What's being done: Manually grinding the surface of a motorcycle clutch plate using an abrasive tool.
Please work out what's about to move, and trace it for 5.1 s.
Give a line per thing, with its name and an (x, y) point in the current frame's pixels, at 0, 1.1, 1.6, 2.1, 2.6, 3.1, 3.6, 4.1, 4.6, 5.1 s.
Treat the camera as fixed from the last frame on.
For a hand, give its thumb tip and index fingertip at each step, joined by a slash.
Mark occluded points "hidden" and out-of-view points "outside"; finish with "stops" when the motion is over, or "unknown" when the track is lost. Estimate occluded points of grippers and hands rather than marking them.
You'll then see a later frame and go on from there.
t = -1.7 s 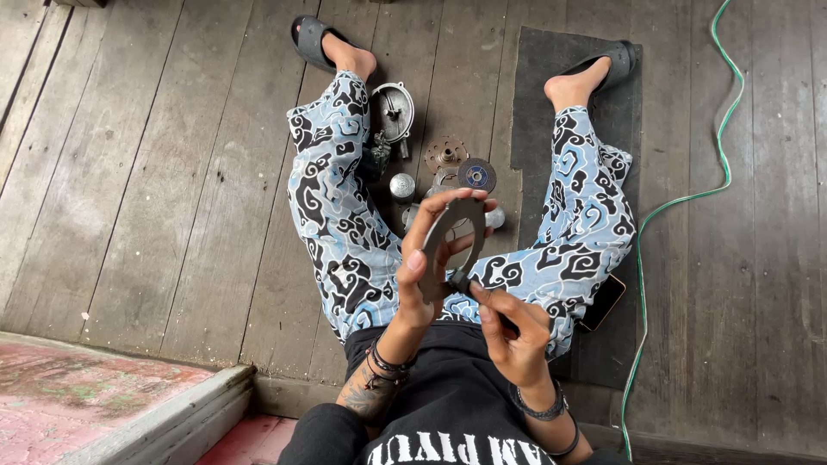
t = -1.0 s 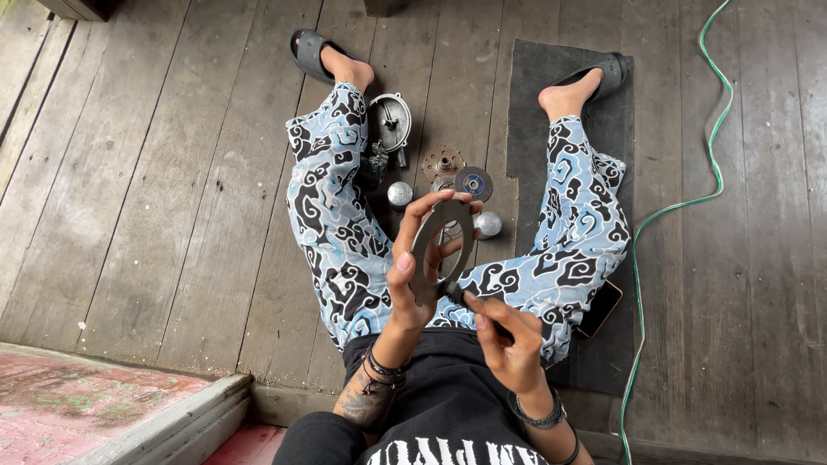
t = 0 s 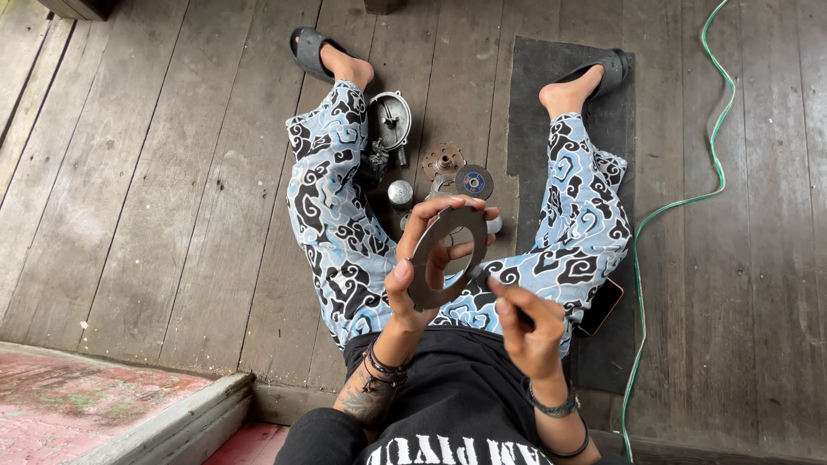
small dark abrasive brush: (499, 293) (506, 292) (498, 305) (482, 314) (485, 311) (499, 296) (505, 289) (509, 283) (504, 288) (499, 299)
left hand: (403, 267)/(463, 203) (407, 266)/(459, 206) (395, 275)/(460, 210) (396, 278)/(462, 212) (406, 274)/(464, 213) (404, 282)/(472, 213) (402, 282)/(468, 215) (418, 278)/(472, 217) (414, 282)/(469, 218) (400, 284)/(467, 214)
right hand: (501, 295)/(488, 280) (504, 295)/(497, 280) (497, 302)/(481, 288) (484, 310)/(467, 293) (483, 315)/(474, 303) (502, 296)/(487, 283) (508, 289)/(492, 274) (508, 290)/(501, 274) (504, 293)/(497, 277) (502, 294)/(484, 275)

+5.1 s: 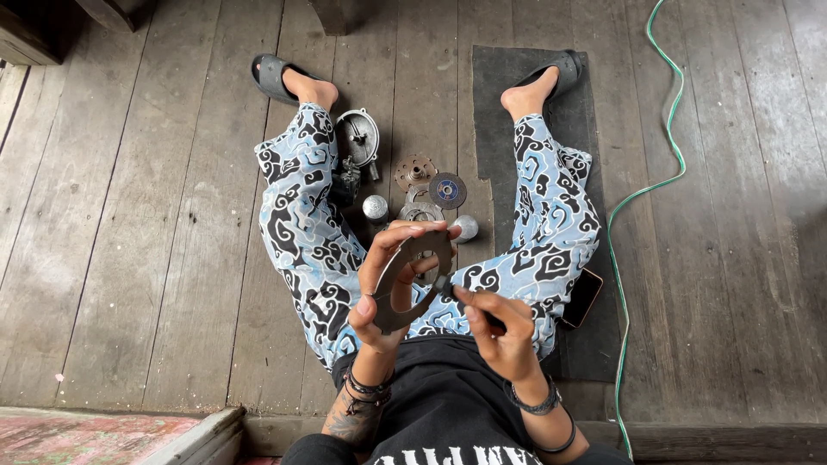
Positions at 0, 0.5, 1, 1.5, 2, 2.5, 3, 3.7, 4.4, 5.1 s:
dark metal ring-shaped clutch plate: (413, 282) (416, 279) (417, 281) (417, 282) (416, 282) (430, 290) (437, 293) (449, 294) (465, 313) (469, 308)
small dark abrasive brush: (469, 306) (470, 306) (468, 308) (467, 308) (467, 306) (482, 291) (486, 287) (501, 275) (496, 313) (507, 296)
left hand: (364, 303)/(426, 228) (378, 299)/(428, 232) (381, 298)/(434, 233) (382, 299)/(435, 235) (381, 298)/(431, 233) (399, 320)/(453, 241) (406, 338)/(462, 251) (425, 344)/(476, 252) (453, 351)/(504, 277) (463, 368)/(494, 268)
right hand: (472, 301)/(452, 285) (467, 310)/(457, 300) (464, 310)/(456, 301) (464, 311)/(455, 300) (465, 309)/(457, 293) (486, 294)/(474, 275) (490, 294)/(478, 276) (501, 285)/(495, 263) (479, 312)/(477, 302) (510, 305)/(506, 291)

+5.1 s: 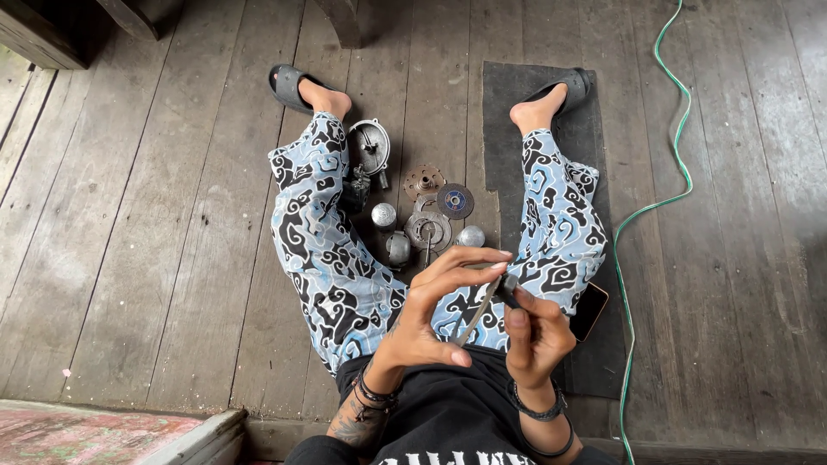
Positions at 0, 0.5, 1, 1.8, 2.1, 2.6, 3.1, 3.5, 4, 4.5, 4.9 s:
small dark abrasive brush: (516, 304) (514, 310) (514, 313) (524, 311) (521, 319) (524, 318) (511, 336) (516, 332) (501, 355) stops
left hand: (472, 370)/(505, 273) (471, 385)/(506, 278) (476, 381)/(507, 279) (481, 390)/(519, 282) (474, 390)/(512, 290) (480, 390)/(514, 293) (471, 385)/(510, 289) (478, 392)/(513, 290) (481, 380)/(511, 279) (475, 383)/(513, 287) (472, 385)/(513, 290)
right hand: (518, 312)/(514, 298) (516, 321)/(514, 307) (516, 324)/(513, 311) (526, 325)/(524, 310) (521, 327)/(517, 321) (525, 326)/(521, 320) (503, 346)/(500, 340) (511, 341)/(512, 345) (498, 357)/(495, 355) (492, 355)/(497, 366) (493, 360)/(489, 362)

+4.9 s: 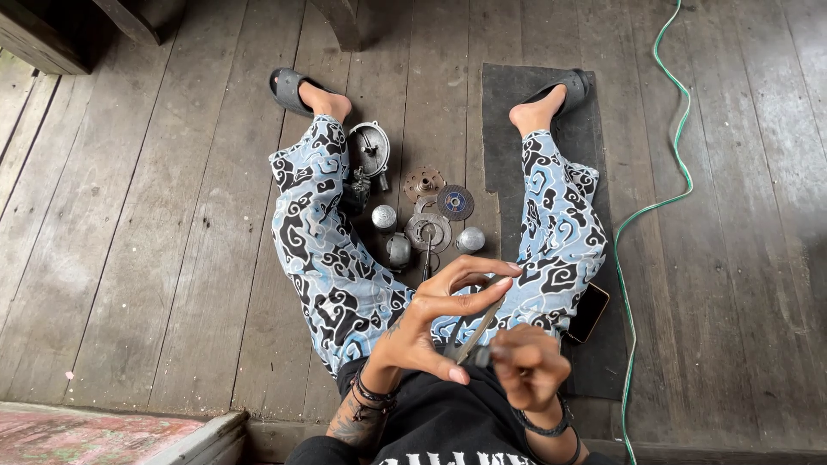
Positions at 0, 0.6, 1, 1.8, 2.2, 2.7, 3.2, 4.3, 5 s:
small dark abrasive brush: (498, 360) (515, 337) (504, 354) (499, 363) (498, 368) (504, 364) (519, 334) (499, 359) (500, 355)
right hand: (493, 362)/(489, 364) (511, 344)/(509, 338) (501, 358)/(500, 355) (493, 362)/(490, 364) (494, 366)/(491, 366) (500, 366)/(497, 362) (514, 341)/(513, 336) (500, 362)/(495, 359) (501, 355)/(499, 354)

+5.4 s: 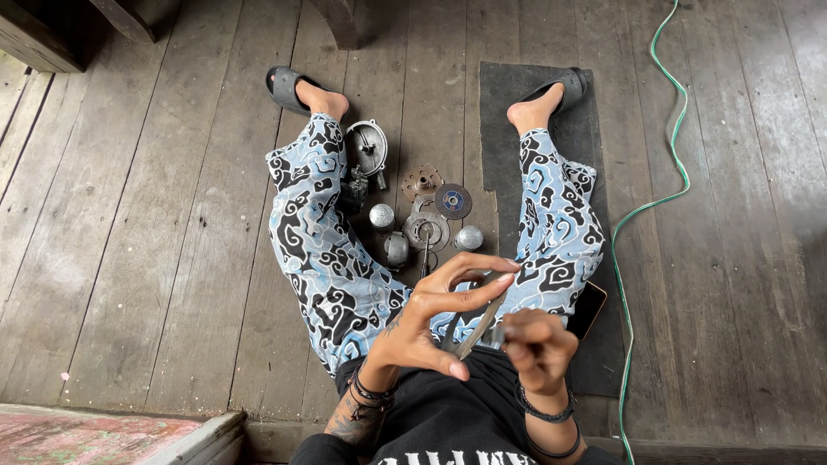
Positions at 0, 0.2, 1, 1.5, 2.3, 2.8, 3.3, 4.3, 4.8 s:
dark metal ring-shaped clutch plate: (474, 318) (475, 318) (473, 317) (474, 317) (482, 306) (488, 305) (483, 307) (459, 268) (504, 273)
small dark abrasive brush: (510, 338) (507, 345) (498, 353) (508, 337) (505, 319) (519, 293) (511, 300) (512, 340) (567, 297)
left hand: (469, 383)/(513, 287) (471, 385)/(511, 288) (471, 380)/(511, 287) (472, 382)/(510, 287) (484, 367)/(512, 271) (486, 366)/(518, 272) (479, 369)/(509, 269) (471, 302)/(472, 223) (470, 286)/(476, 240)
right hand: (507, 348)/(503, 343) (504, 352)/(504, 352) (496, 358)/(493, 352) (503, 342)/(502, 325) (505, 337)/(502, 318) (523, 319)/(530, 285) (516, 323)/(515, 295) (462, 334)/(474, 310) (550, 290)/(534, 283)

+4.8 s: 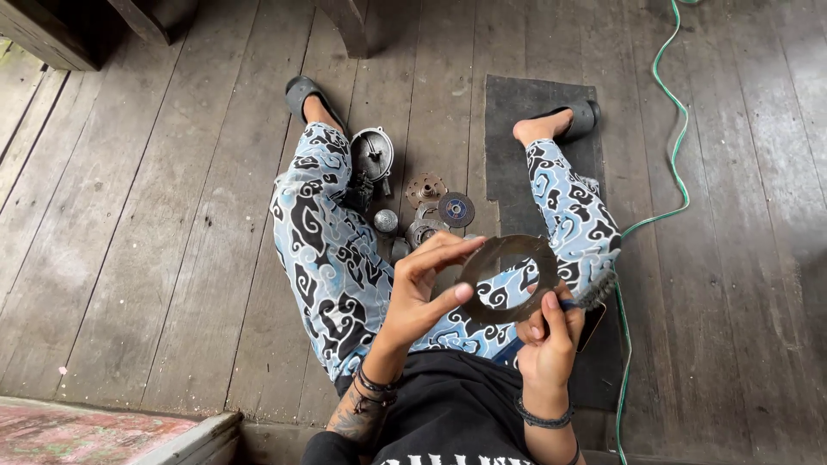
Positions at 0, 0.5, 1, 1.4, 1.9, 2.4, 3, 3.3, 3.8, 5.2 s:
dark metal ring-shaped clutch plate: (508, 279) (464, 307) (457, 290) (457, 295) (450, 287) (438, 287) (453, 305) (443, 299) (479, 312) (484, 327)
small dark abrasive brush: (569, 305) (539, 305) (511, 305) (502, 308) (500, 301) (487, 339) (496, 340) (493, 351) (505, 364) (520, 348)
left hand: (475, 291)/(483, 245) (426, 368)/(486, 246) (452, 368)/(453, 245) (458, 374)/(456, 257) (461, 366)/(443, 255) (447, 365)/(426, 251) (466, 391)/(451, 288) (458, 384)/(434, 272) (470, 398)/(501, 267) (473, 407)/(508, 290)
right hand: (552, 297)/(536, 290) (518, 313)/(514, 274) (517, 320)/(517, 290) (500, 316)/(496, 312) (495, 309)/(490, 298) (484, 344)/(482, 340) (495, 342)/(493, 341) (488, 356)/(487, 350) (502, 364)/(504, 360) (515, 354)/(516, 348)

